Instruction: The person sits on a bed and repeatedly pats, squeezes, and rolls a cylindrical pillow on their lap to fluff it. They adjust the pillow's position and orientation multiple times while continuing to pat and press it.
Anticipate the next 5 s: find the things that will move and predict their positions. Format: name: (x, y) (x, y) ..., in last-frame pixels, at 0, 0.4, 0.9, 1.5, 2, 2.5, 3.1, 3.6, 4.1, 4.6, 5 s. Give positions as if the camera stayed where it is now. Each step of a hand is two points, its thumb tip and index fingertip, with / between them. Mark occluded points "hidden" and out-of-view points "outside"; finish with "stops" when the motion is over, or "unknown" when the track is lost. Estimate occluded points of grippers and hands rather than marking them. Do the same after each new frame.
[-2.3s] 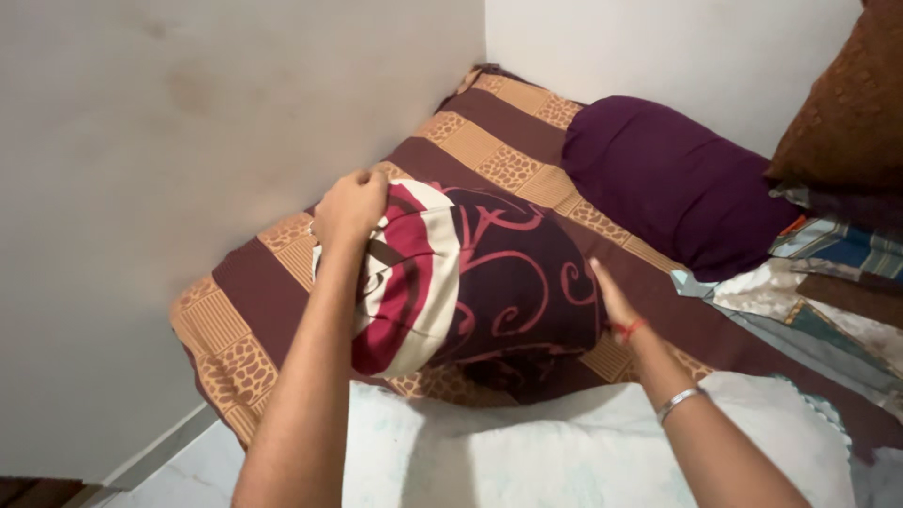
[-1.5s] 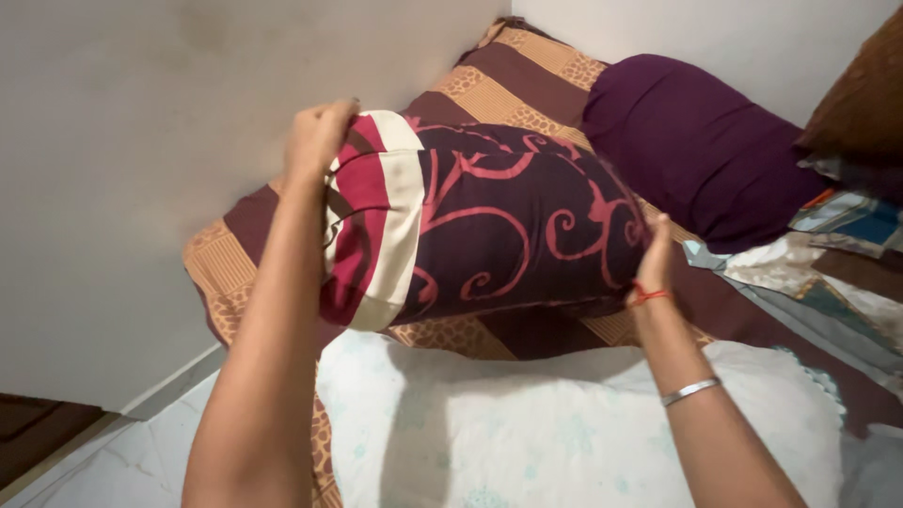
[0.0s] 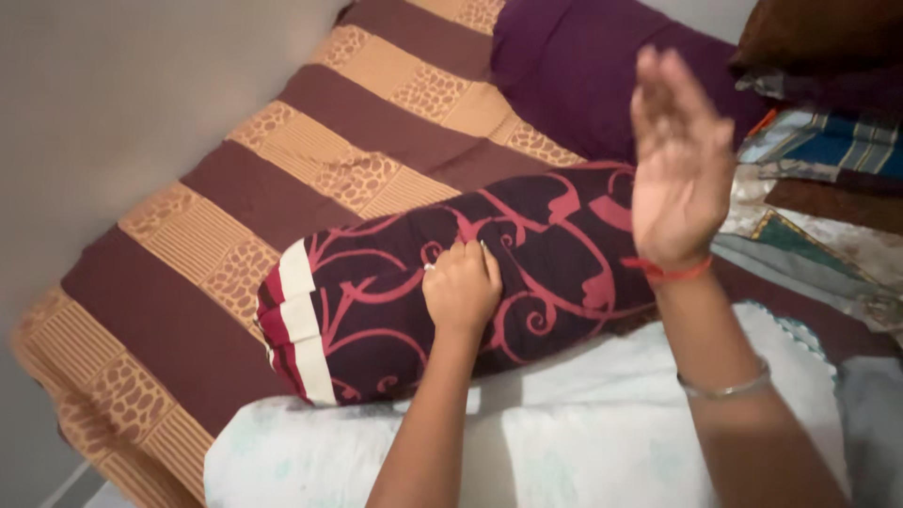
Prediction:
dark bolster pillow with pink swirls: (466, 279) (463, 283) (465, 284) (483, 274) (476, 282) (491, 281) (486, 271) (470, 273) (458, 278) (450, 280) (456, 284)
left hand: (484, 249)/(475, 263) (481, 239)/(470, 253) (479, 237)/(469, 253) (487, 243)/(475, 259) (349, 259)/(347, 274) (356, 254)/(352, 272) (350, 247)/(348, 263) (340, 245)/(340, 261) (474, 208)/(466, 229) stops
right hand: (662, 153)/(622, 109) (639, 146)/(593, 148) (613, 188)/(613, 199) (509, 232)/(515, 244) (487, 213)/(502, 237) (376, 277)/(392, 287) (452, 205)/(469, 225) (569, 176)/(568, 211) (530, 191)/(542, 217) (600, 177)/(610, 208) (691, 131)/(693, 164)

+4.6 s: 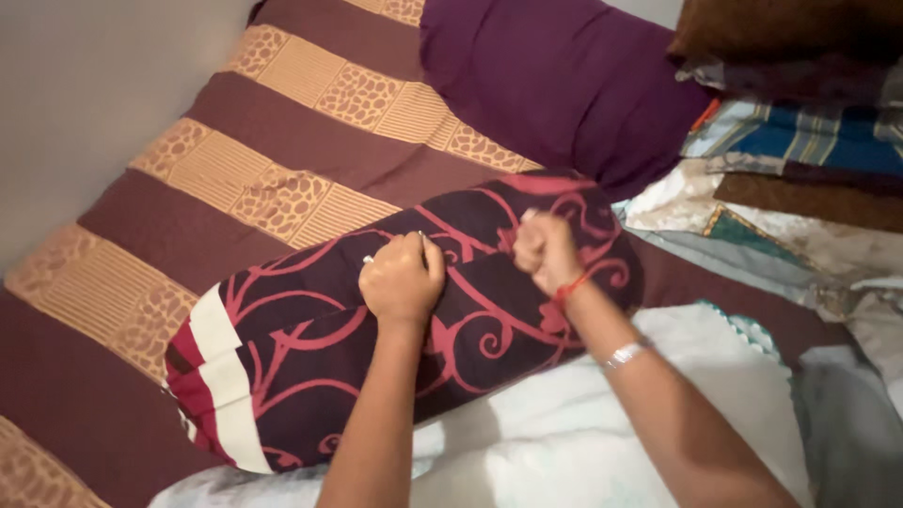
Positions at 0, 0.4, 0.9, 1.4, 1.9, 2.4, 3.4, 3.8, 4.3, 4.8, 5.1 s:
dark bolster pillow with pink swirls: (404, 319) (411, 322) (410, 323) (424, 332) (440, 351) (475, 214) (415, 351) (362, 347) (349, 354) (350, 375) (384, 361)
left hand: (427, 240)/(419, 260) (419, 241)/(413, 260) (425, 235)/(386, 217) (446, 239)/(391, 247) (424, 269)/(401, 290) (264, 261)/(301, 274) outside/(331, 74) (200, 9)/(230, 95) outside/(187, 18) outside/(110, 26) (132, 67)/(195, 131)
right hand: (549, 198)/(561, 229) (632, 148)/(638, 181) (573, 216)/(568, 239) (597, 253)/(617, 251) (670, 232)/(661, 243) unknown

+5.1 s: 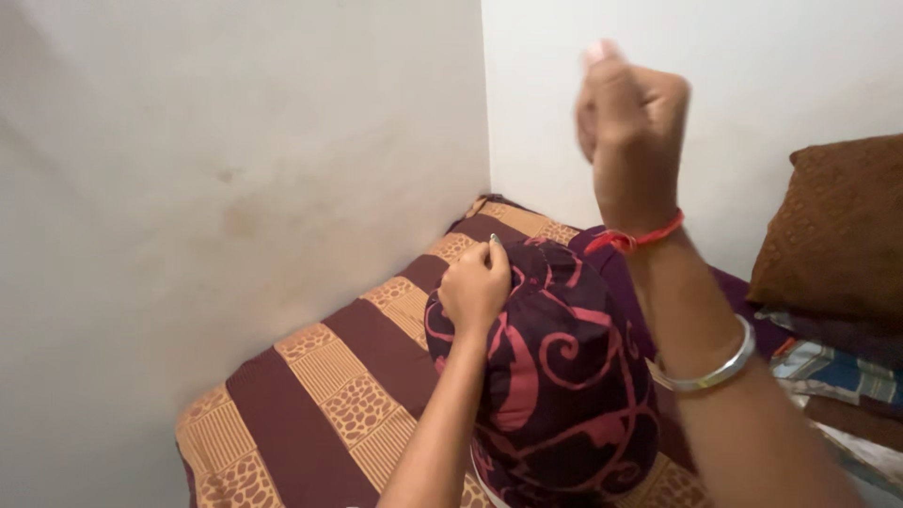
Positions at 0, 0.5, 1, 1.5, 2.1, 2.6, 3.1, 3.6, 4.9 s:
dark bolster pillow with pink swirls: (550, 374) (542, 374) (524, 372) (539, 360) (534, 376) (523, 362) (492, 373) (455, 390) (561, 409)
left hand: (493, 238)/(494, 259) (534, 220)/(528, 235) (516, 241)/(513, 260) (454, 69)/(458, 112) (497, 235)/(497, 254) (486, 211)/(480, 227) (421, 265)/(403, 269) (332, 306)/(319, 321) (409, 378)/(423, 373)
right hand: (572, 116)/(569, 152) (552, 195)/(555, 228) (549, 272)/(554, 300) (567, 276)/(580, 306) (552, 188)/(553, 221) (535, 210)/(534, 235) (572, 328)/(562, 314) (597, 385)/(582, 383) (711, 353)/(720, 371)

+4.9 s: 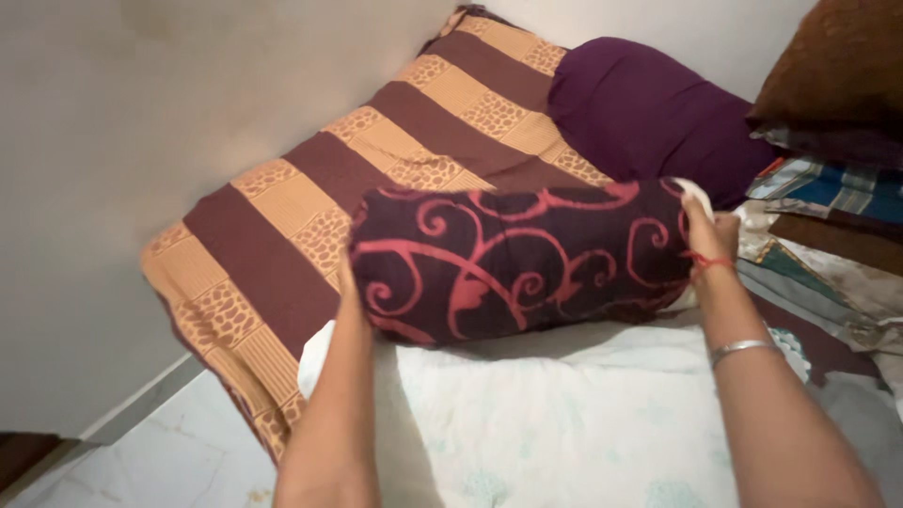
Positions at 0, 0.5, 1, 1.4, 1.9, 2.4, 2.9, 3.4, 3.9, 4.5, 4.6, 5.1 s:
dark bolster pillow with pink swirls: (525, 261) (543, 260) (526, 267) (520, 262) (519, 263) (521, 263) (525, 263) (516, 257) (521, 268) (522, 270) (523, 270) (530, 275)
left hand: (368, 235)/(385, 231) (424, 178)/(430, 183) (484, 223)/(476, 233) (482, 223)/(473, 233) (482, 222)/(473, 231) (481, 219)/(474, 227) (482, 220)/(474, 228) (480, 219)/(473, 228) (490, 225)/(481, 236) (443, 220)/(437, 239) (443, 227)/(438, 244) (443, 204)/(441, 224)
right hand: (684, 200)/(689, 219) (692, 211)/(728, 227) (597, 153)/(586, 178) (498, 208)/(497, 223) (524, 220)/(530, 236) (625, 207)/(628, 233) (669, 165)/(673, 190) (654, 179)/(654, 193) (550, 218)/(555, 235) (549, 217)/(554, 234) (559, 189)/(555, 210) (480, 229)/(481, 241)

